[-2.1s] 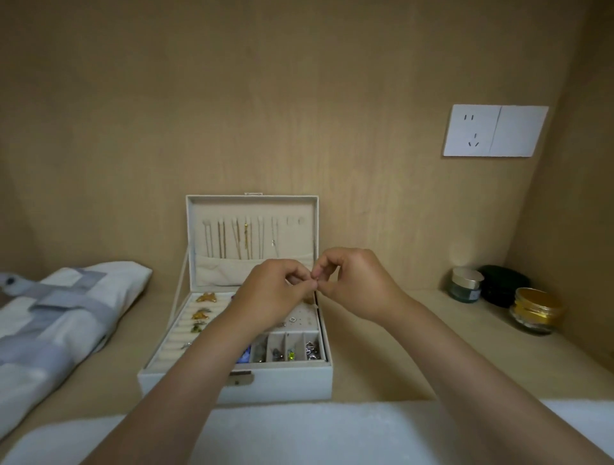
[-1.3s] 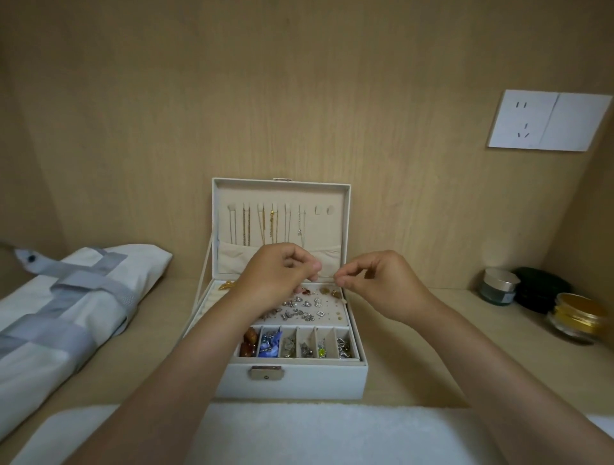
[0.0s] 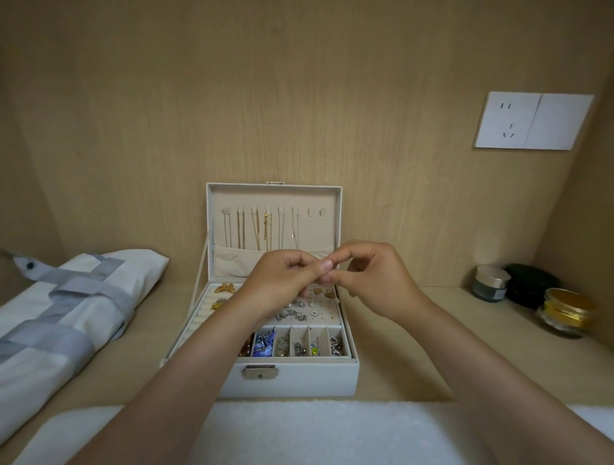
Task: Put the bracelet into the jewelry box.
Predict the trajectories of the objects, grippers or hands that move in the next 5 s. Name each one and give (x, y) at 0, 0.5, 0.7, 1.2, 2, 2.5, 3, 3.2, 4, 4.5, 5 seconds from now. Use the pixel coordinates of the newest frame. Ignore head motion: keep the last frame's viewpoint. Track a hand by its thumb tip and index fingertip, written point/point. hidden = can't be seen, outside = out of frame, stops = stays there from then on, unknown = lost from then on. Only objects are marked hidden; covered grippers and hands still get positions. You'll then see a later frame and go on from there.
thin silver chain with pendant: hidden hidden hidden hidden hidden hidden (499, 372) (499, 372) (424, 358) (429, 359) (443, 349)
thin silver chain with small charm: hidden hidden hidden hidden hidden hidden (491, 353) (491, 353) (461, 345) (467, 346) (474, 347)
tiny stud earring: (328, 268) (314, 278) (309, 271) (312, 289) (322, 314) hidden hidden hidden hidden hidden hidden
left hand: (330, 259)/(330, 270) (312, 276)/(314, 276) (306, 271)/(311, 269) (310, 293)/(314, 294) (311, 314)/(323, 305) (329, 297)/(339, 292) (466, 324)/(470, 320) (489, 341)/(490, 339) (414, 346)/(415, 331) (424, 348)/(426, 351) (429, 293)/(436, 305)
right hand: (320, 276)/(324, 267) (313, 282)/(312, 279) (311, 272)/(307, 273) (318, 288)/(315, 288) (326, 311)/(327, 317) (350, 287)/(345, 289) (487, 322)/(478, 314) (489, 335)/(485, 335) (458, 340)/(451, 339) (439, 350)/(438, 353) (448, 295)/(443, 306)

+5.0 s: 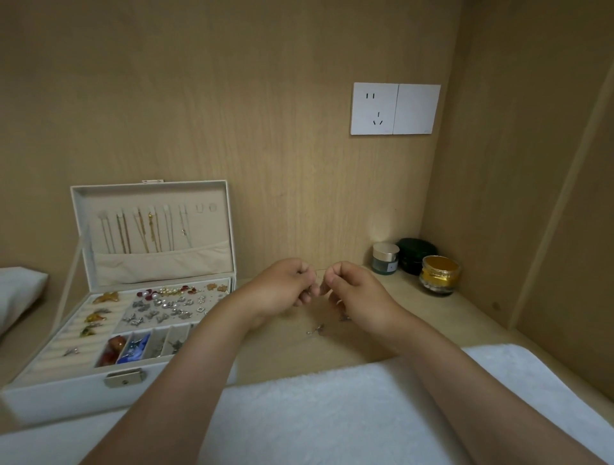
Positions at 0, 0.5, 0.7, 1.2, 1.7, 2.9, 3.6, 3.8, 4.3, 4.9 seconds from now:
thin silver chain with pendant: (318, 324) (319, 328) (318, 329) (311, 295) (269, 307) (175, 239) (191, 247) (186, 249) (163, 252) (166, 261)
left hand: (311, 274)/(315, 285) (295, 258)/(297, 258) (298, 256)/(300, 258) (273, 238)/(267, 255) (265, 234)/(266, 244) (124, 189)/(135, 195) (146, 224)/(150, 237) (156, 239)/(156, 249) (133, 222)/(140, 226) (154, 198)/(162, 202)
right hand: (328, 274)/(323, 284) (308, 274)/(299, 278) (312, 273)/(304, 281) (317, 266)/(320, 281) (307, 241)/(299, 263) (199, 257)/(194, 258) (203, 243)/(197, 252) (202, 234)/(195, 241) (213, 207)/(213, 221) (214, 215)/(208, 220)

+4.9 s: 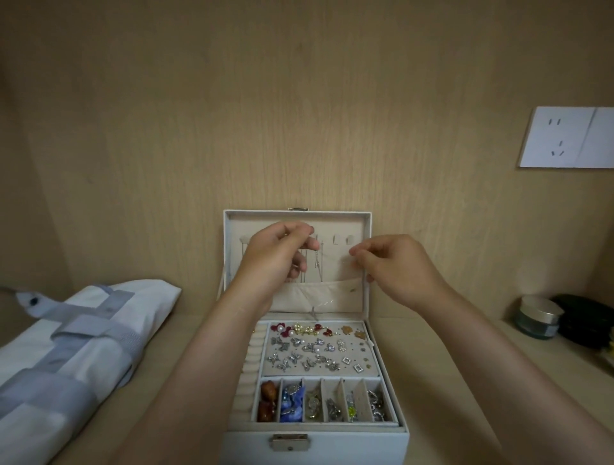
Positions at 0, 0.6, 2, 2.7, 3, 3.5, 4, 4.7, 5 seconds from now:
thin silver chain with pendant: (315, 299) (310, 298) (339, 262) (337, 280) (337, 266) (334, 260) (336, 259) (342, 259) (342, 259)
left hand: (307, 229)/(314, 234) (306, 233)/(311, 240) (325, 276)/(333, 277) (346, 272)/(350, 278) (332, 278)/(335, 276) (334, 291)/(327, 283) (334, 292)/(326, 284) (422, 311)/(420, 300) (522, 373)/(514, 370)
right hand: (358, 249)/(349, 254) (346, 244)/(342, 252) (334, 292)/(334, 303) (343, 299)/(338, 303) (337, 287)/(337, 296) (339, 260)/(332, 253) (338, 285)/(324, 279) (451, 334)/(442, 326) (525, 388)/(520, 386)

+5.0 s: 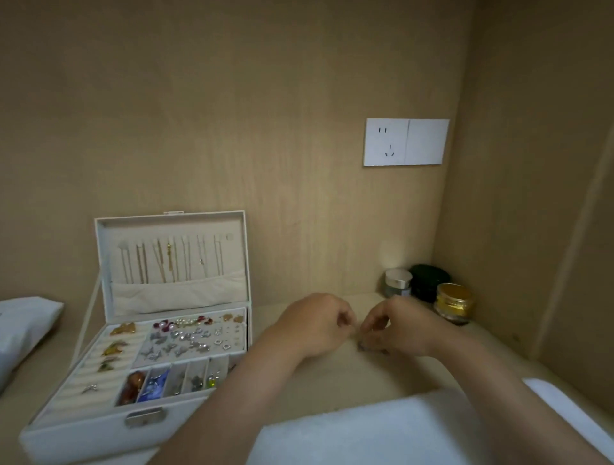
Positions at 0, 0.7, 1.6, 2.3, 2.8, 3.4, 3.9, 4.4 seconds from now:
thin silver chain with small charm: (369, 347) (358, 350) (343, 340) (326, 352) (328, 344) (279, 345) (209, 285) (225, 249)
left hand: (356, 327)/(355, 326) (351, 341)/(353, 333) (330, 312)/(332, 319) (329, 297)/(333, 307) (303, 289)/(301, 301) (278, 258)/(284, 268) (220, 238)/(223, 246) (215, 232)/(216, 246)
right hand: (362, 339)/(360, 338) (365, 350)/(364, 351) (359, 302)/(353, 316) (328, 325)/(317, 314) (341, 304)/(329, 310) (290, 275)/(278, 275) (244, 240)/(241, 246) (237, 225)/(238, 229)

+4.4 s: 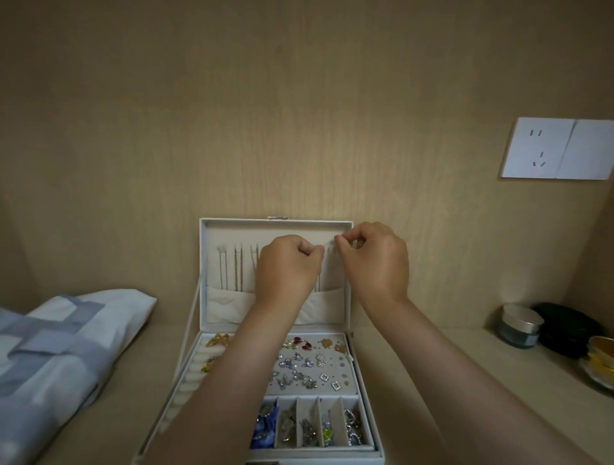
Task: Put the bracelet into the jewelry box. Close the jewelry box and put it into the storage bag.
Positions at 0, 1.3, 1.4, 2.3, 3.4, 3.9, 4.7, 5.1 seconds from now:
white jewelry box: (273, 353) (273, 353) (273, 353) (273, 353) (273, 353) (273, 353) (269, 374) (269, 395)
thin silver chain with small charm: (329, 264) (350, 277) (355, 279) (336, 289) (333, 270) (340, 282) (340, 282) hidden
left hand: (319, 244)/(320, 260) (348, 303)/(361, 301) (356, 307)/(366, 305) (317, 284)/(320, 288) (321, 300)/(316, 291) (290, 273)/(294, 252) (199, 254)/(192, 218) (179, 376)/(173, 344)
right hand: (343, 237)/(344, 242) (358, 289)/(353, 303) (355, 281)/(350, 293) (333, 279)/(329, 289) (336, 283)/(320, 283) (342, 266)/(336, 248) (356, 264)/(358, 230) (359, 377)/(365, 349)

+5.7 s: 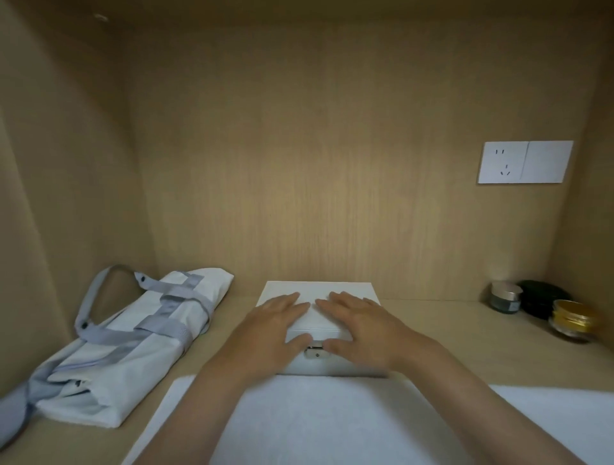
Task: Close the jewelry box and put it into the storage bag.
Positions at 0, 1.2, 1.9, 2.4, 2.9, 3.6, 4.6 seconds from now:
white jewelry box: (318, 328) (423, 316) (431, 311) stops
white storage bag with gray straps: (134, 343) (134, 343) (134, 343) (163, 342) (159, 345) (162, 349) (196, 349)
left hand: (312, 331)/(309, 296) (441, 320)/(428, 287) (292, 293)/(287, 275) (112, 343)/(96, 353) (63, 344)/(71, 352) (79, 332)/(95, 321) (216, 326)/(235, 305)
right hand: (322, 339)/(318, 295) (463, 337)/(446, 290) (295, 302)/(293, 286) (130, 343)/(149, 325) (145, 343)/(137, 308) (142, 321)/(93, 288) (225, 345)/(227, 302)

